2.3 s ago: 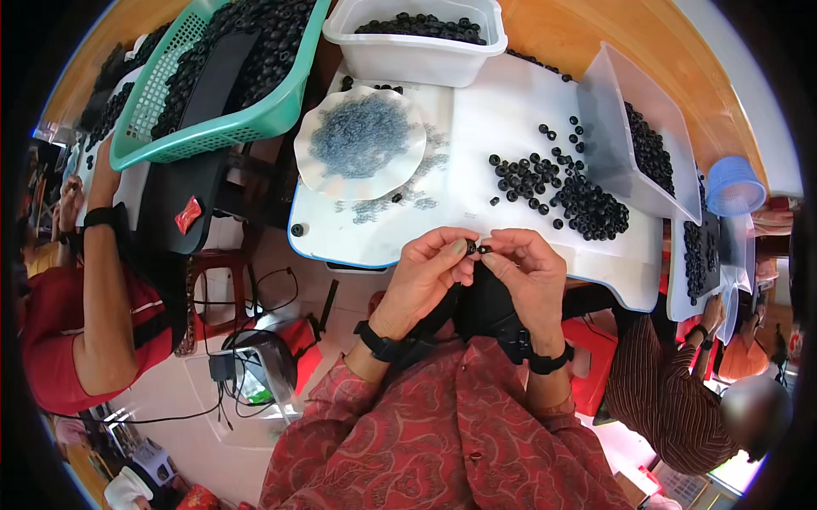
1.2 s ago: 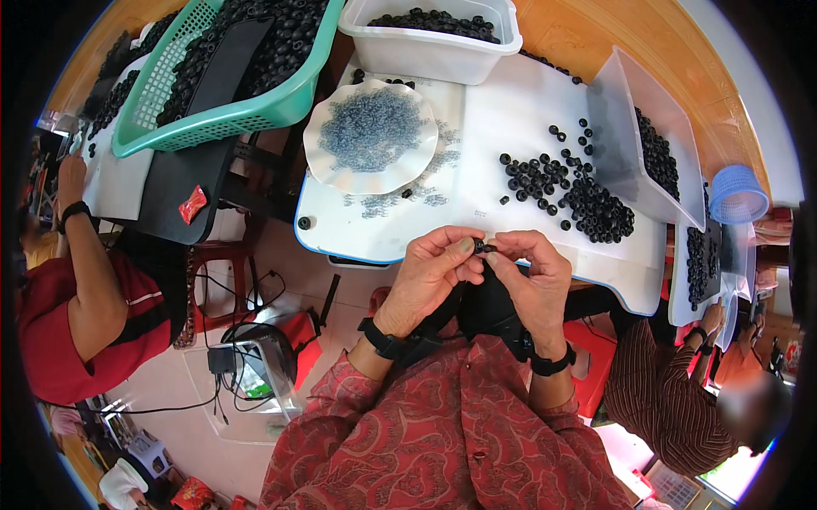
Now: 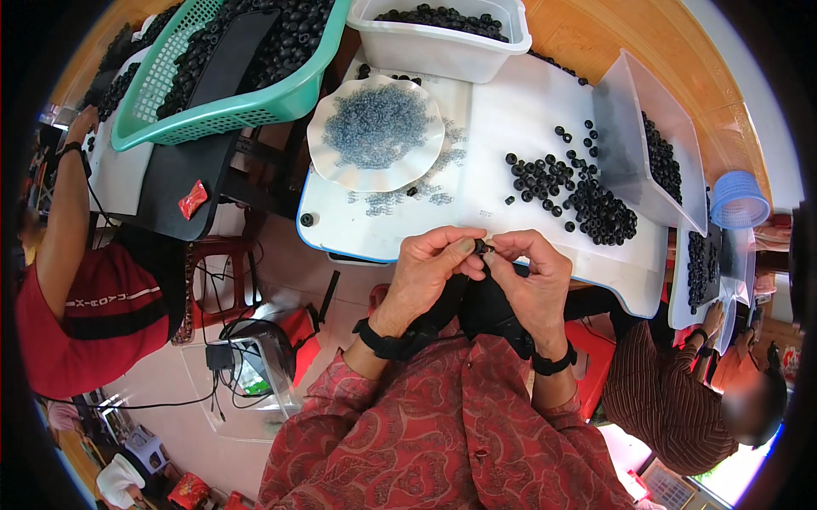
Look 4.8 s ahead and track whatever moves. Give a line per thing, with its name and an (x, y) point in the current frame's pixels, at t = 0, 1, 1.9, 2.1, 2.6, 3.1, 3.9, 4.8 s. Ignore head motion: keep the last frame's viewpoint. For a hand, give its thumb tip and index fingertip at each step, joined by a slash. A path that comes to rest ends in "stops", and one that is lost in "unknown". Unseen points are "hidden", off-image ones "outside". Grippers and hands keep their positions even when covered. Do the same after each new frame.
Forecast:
black round bead: (479, 246) (477, 248) (470, 249) (467, 249) (465, 241) stops
small black plastic insert: (489, 249) (484, 250) (475, 251) (471, 251) (467, 244) (470, 242) (471, 249) (467, 243)
left hand: (468, 244)/(481, 232) (469, 246)/(478, 240) (462, 246)/(472, 239) (460, 244)/(469, 238) (458, 240)/(467, 232) (456, 240)/(463, 226) (457, 244)/(465, 236) (455, 240)/(462, 230)
right hand: (493, 255)/(498, 240) (488, 260)/(491, 245) (480, 258)/(481, 251) (477, 258)/(480, 253) (472, 250)/(474, 247) (476, 249)/(477, 239) (476, 254)/(473, 245) (472, 247)/(475, 237)

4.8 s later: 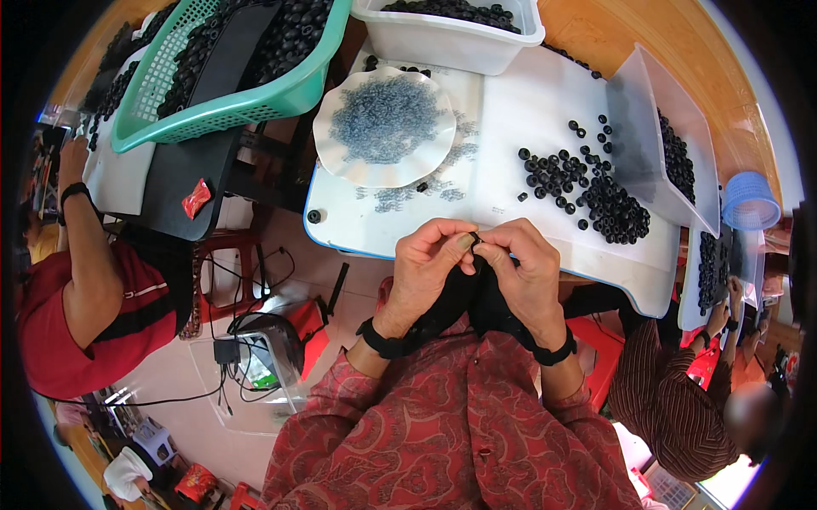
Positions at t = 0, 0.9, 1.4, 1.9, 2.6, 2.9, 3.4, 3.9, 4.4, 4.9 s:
black round bead: (474, 238) (479, 230) hidden hidden hidden hidden hidden hidden (489, 195) (500, 220)
left hand: (465, 238)/(473, 227) (470, 228)/(478, 223) (481, 188)/(483, 186) (488, 194)/(489, 188) (502, 210)/(498, 194) (510, 213)/(504, 192) (507, 206)/(504, 189) (501, 212)/(501, 199) (481, 191)/(483, 182) (484, 217)/(498, 202)
right hand: (483, 245)/(486, 235) (485, 238)/(491, 231) (492, 197)/(494, 194) (503, 201)/(497, 197) (490, 194)/(486, 175) (466, 206)/(454, 193) (483, 203)/(465, 202) (484, 202)/(468, 202) (513, 207)/(514, 193) (512, 229)/(510, 219)

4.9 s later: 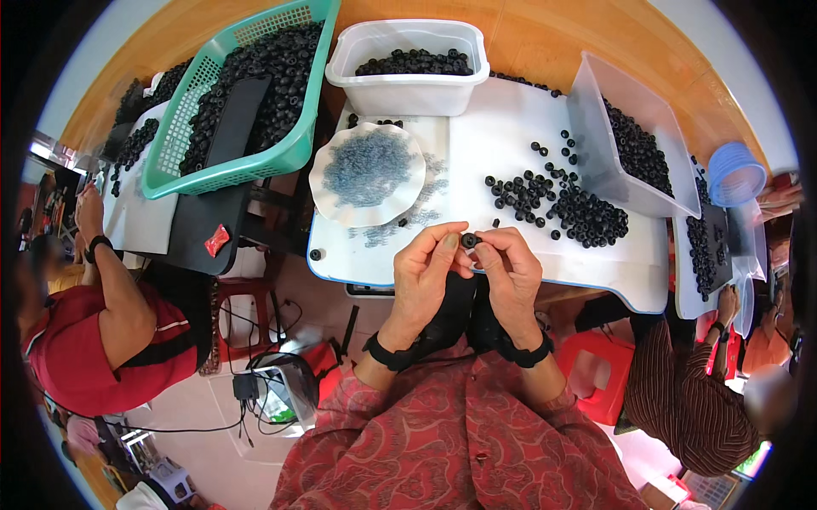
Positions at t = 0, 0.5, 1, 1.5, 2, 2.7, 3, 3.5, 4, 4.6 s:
black round bead: (468, 240) (478, 257) (490, 287) (498, 278) (495, 272) hidden hidden hidden hidden hidden
left hand: (453, 238)/(465, 224) (469, 269)/(477, 244) (486, 298)/(493, 276) (484, 277)/(495, 276) (484, 267)/(496, 265) (455, 35)/(471, 59) (495, 165)/(494, 167) (454, 236)/(457, 228) (468, 238)/(468, 231) (469, 241)/(469, 235)
right hand: (480, 246)/(478, 238) (490, 263)/(488, 254) (503, 290)/(500, 282) (514, 273)/(506, 287) (505, 264)/(499, 280) (501, 275)/(499, 283) (503, 277)/(503, 282) (499, 272)/(502, 268) (512, 256)/(515, 252) (520, 227)/(525, 215)

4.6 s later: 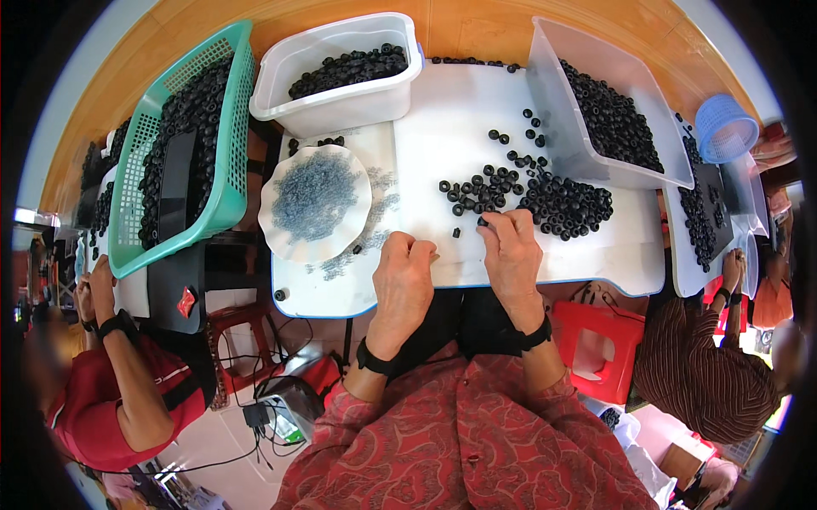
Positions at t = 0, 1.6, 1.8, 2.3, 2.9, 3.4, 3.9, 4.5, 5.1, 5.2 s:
black round bead: (483, 221) (459, 263) (457, 265) (454, 269) (450, 272) (441, 277) hidden hidden (423, 263) (423, 262)
small black plastic insert: (456, 232) (456, 232) (456, 232) (456, 232) (456, 232) (456, 232) (456, 232) (458, 232) (456, 248) (455, 252)
left hand: (432, 255)/(430, 249) (444, 264)/(447, 256) (444, 266)/(447, 257) (444, 268)/(444, 260) (441, 270)/(442, 264) (437, 270)/(441, 253) (424, 263)/(431, 252) (417, 262)/(430, 250) (415, 261)/(427, 246) (416, 262)/(428, 244)
right hand: (488, 229)/(490, 216) (460, 272)/(461, 255) (458, 274)/(459, 257) (452, 278)/(456, 261) (450, 280)/(449, 262) (440, 288)/(442, 268) (448, 274)/(449, 257) (460, 238)/(465, 227) (462, 251)/(456, 238) (462, 255)/(456, 242)

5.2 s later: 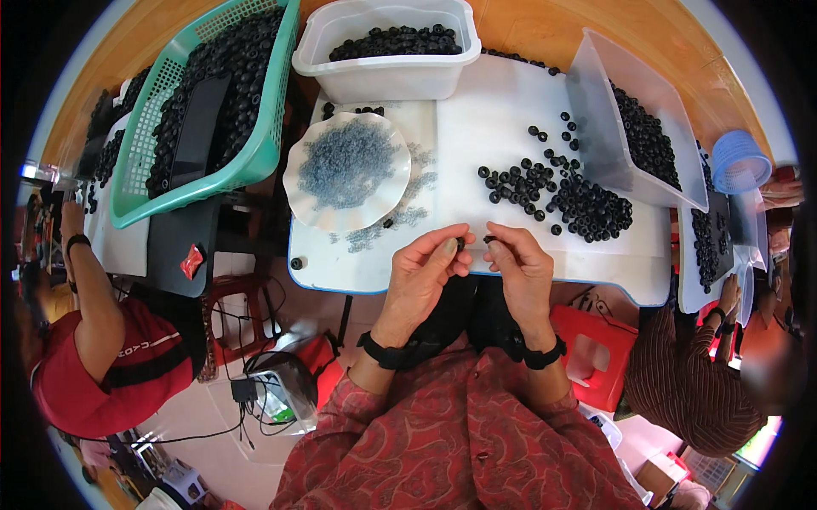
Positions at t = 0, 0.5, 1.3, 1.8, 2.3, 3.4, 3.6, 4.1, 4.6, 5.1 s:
small black plastic insert: (489, 238) (486, 251) (482, 253) (481, 255) (480, 251) (471, 253) (470, 254) (467, 258) (469, 256) (460, 254)
left hand: (450, 243)/(463, 227) (457, 252)/(470, 229) (461, 258)/(472, 239) (461, 257)/(471, 239) (457, 254)/(470, 235) (455, 254)/(466, 235) (454, 255)/(465, 238) (457, 259)/(465, 243) (450, 258)/(459, 243) (450, 255)/(459, 241)
right hand: (494, 243)/(490, 229) (493, 258)/(493, 244) (488, 262)/(490, 246) (490, 261)/(491, 245) (490, 259)/(490, 243) (481, 261)/(479, 248) (479, 260)/(478, 249) (474, 263)/(477, 252) (474, 262)/(479, 248) (471, 257)/(469, 247)

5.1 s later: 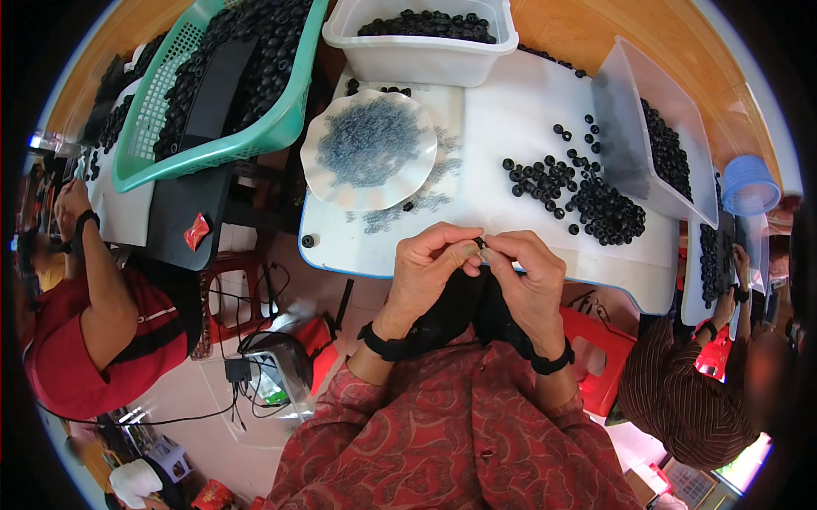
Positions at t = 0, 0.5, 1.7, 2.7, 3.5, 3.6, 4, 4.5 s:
left hand: (471, 245)/(480, 231) (473, 217)/(478, 209) (497, 246)/(500, 223) (494, 245)/(498, 220) (497, 249)/(502, 223) (495, 247)/(500, 222) (481, 226)/(489, 202) (475, 227)/(485, 193)
right hand: (492, 249)/(493, 239) (483, 223)/(486, 218) (452, 236)/(441, 221) (445, 238)/(436, 235) (445, 238)/(440, 233) (444, 239)/(441, 232) (506, 215)/(508, 205) (484, 220)/(485, 217)

